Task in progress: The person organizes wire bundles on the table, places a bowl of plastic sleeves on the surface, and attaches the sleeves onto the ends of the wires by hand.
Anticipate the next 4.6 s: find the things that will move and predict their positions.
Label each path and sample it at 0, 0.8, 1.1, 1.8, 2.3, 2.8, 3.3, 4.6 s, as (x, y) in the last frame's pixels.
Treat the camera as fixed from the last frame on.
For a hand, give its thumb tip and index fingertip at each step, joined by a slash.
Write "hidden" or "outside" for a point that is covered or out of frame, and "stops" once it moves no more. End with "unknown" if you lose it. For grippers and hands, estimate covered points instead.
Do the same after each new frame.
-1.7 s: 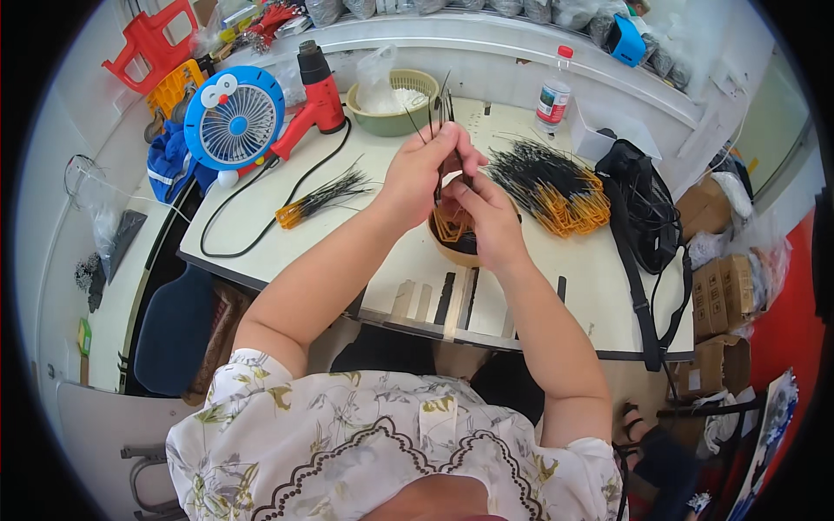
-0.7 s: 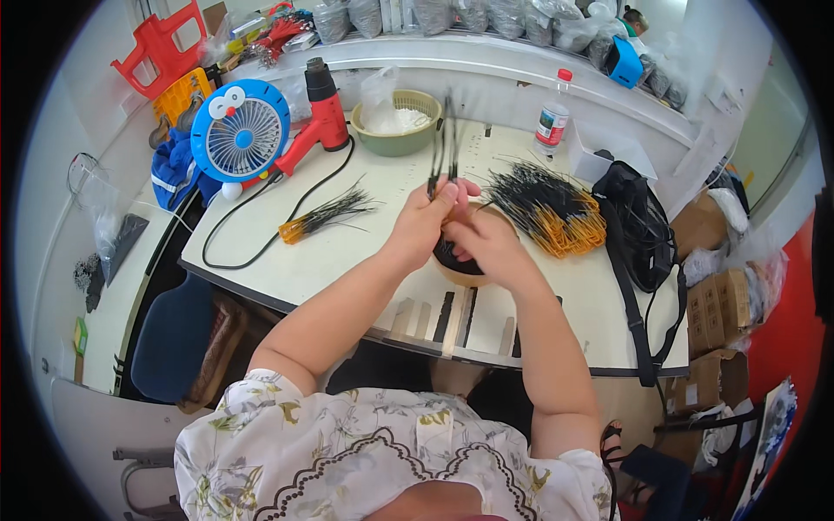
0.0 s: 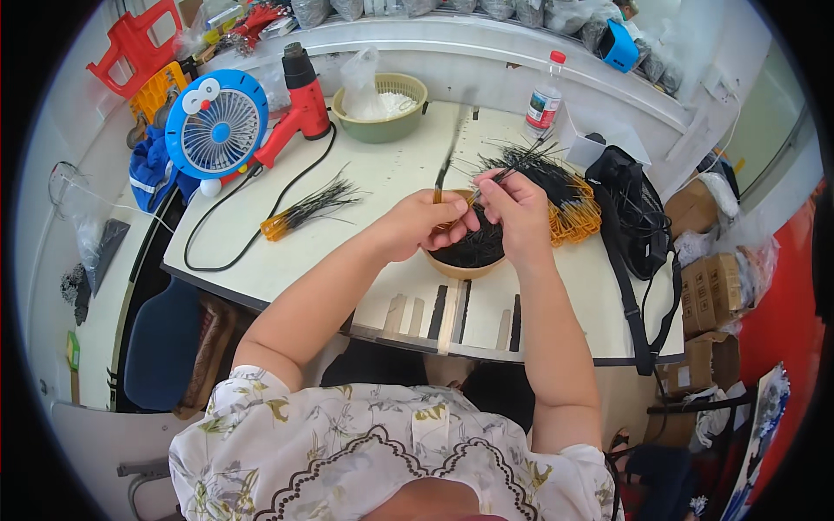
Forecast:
small bunch of black and orange wires: (460, 185) (446, 179) (451, 179) (450, 179) (449, 181) (448, 178) (441, 177) (450, 181)
left hand: (465, 210)/(468, 228) (452, 203)/(450, 209) stops
right hand: (484, 185)/(479, 180) (471, 187)/(475, 193) (477, 186)/(476, 190) (471, 190)/(470, 194) (466, 194)/(464, 198) (466, 192)/(469, 200) (457, 198)/(459, 198) (478, 187)/(478, 188)

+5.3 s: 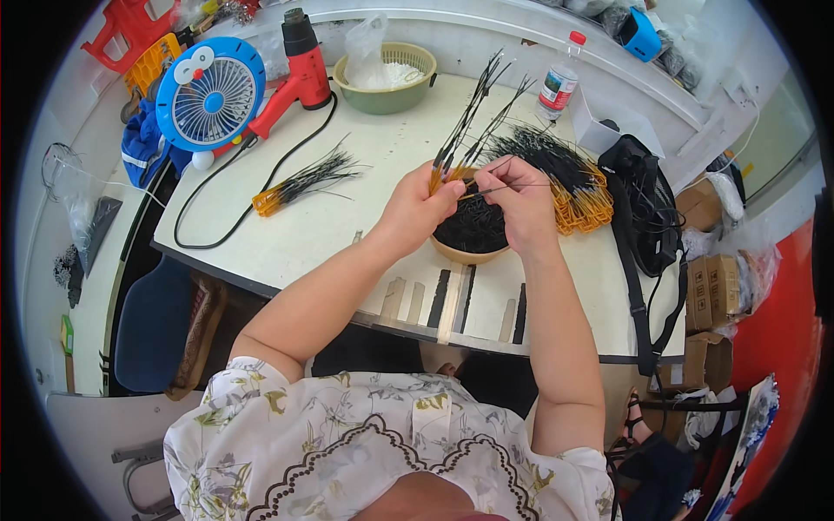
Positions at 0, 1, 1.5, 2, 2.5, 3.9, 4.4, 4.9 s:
right hand: (481, 174)/(482, 176) (484, 176)/(478, 165) (480, 175)/(481, 176) (493, 164)/(487, 155) (490, 166)/(490, 165) (483, 177)/(487, 178) (487, 169)/(488, 172) (482, 188)/(487, 183)

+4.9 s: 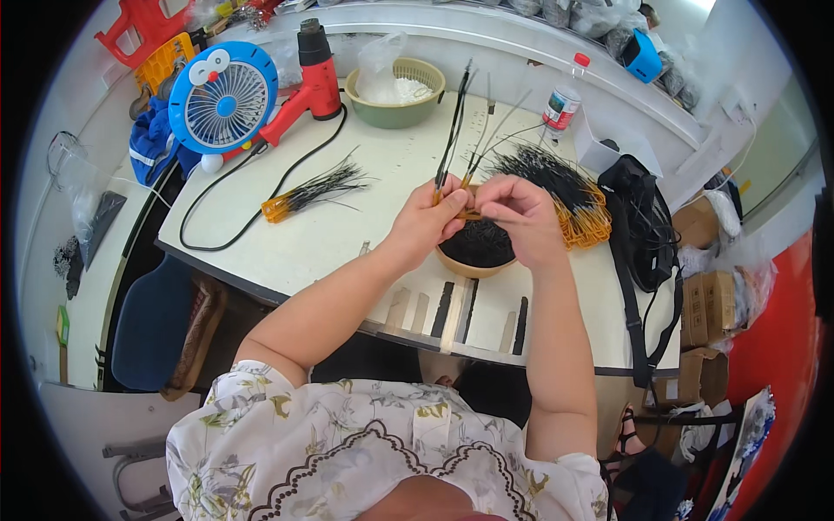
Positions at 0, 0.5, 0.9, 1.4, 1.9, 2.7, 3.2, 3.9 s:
small bunch of black and orange wires: (457, 178) (474, 182) (474, 180) (473, 181) (472, 181) (479, 192) stops
right hand: (487, 203)/(492, 198) (495, 183)/(497, 181) (497, 185)/(497, 184) (489, 189)/(489, 188) (489, 187)/(490, 188) (495, 182)/(497, 183) (488, 189)/(491, 192) (485, 193)/(487, 191)

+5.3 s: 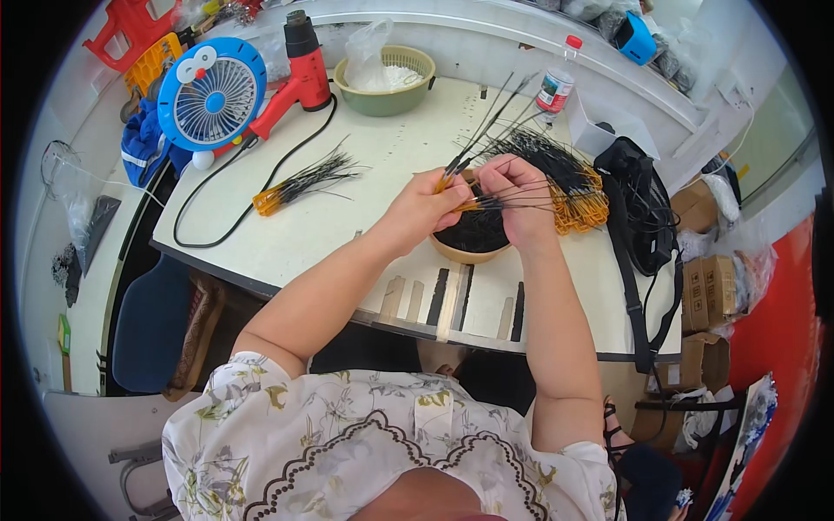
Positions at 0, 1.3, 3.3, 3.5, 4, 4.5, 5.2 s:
small bunch of black and orange wires: (472, 178) (466, 176) (455, 193) (457, 202) stops
left hand: (469, 186)/(462, 199) (471, 178)/(464, 191) (434, 169)/(438, 184) (447, 181)/(446, 192) (452, 181)/(450, 193) (448, 183)/(448, 193) (449, 188)/(445, 198)
right hand: (483, 171)/(482, 174) (480, 171)/(481, 175) (478, 183)/(480, 173) (481, 195)/(482, 186) (480, 191)/(483, 187) (474, 194)/(476, 194) (463, 201)/(468, 204)

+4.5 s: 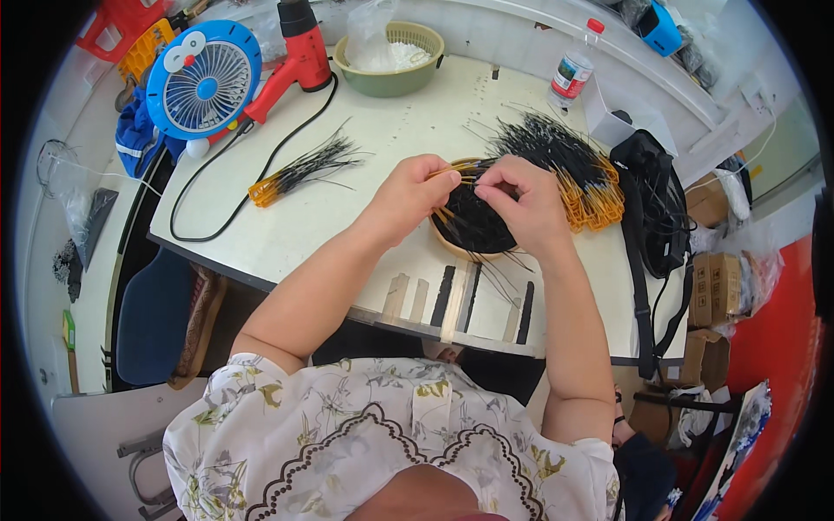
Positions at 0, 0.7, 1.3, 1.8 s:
right hand: (486, 188)/(487, 187) (473, 195)/(478, 198) (500, 179)/(502, 167) (495, 189)/(500, 180)

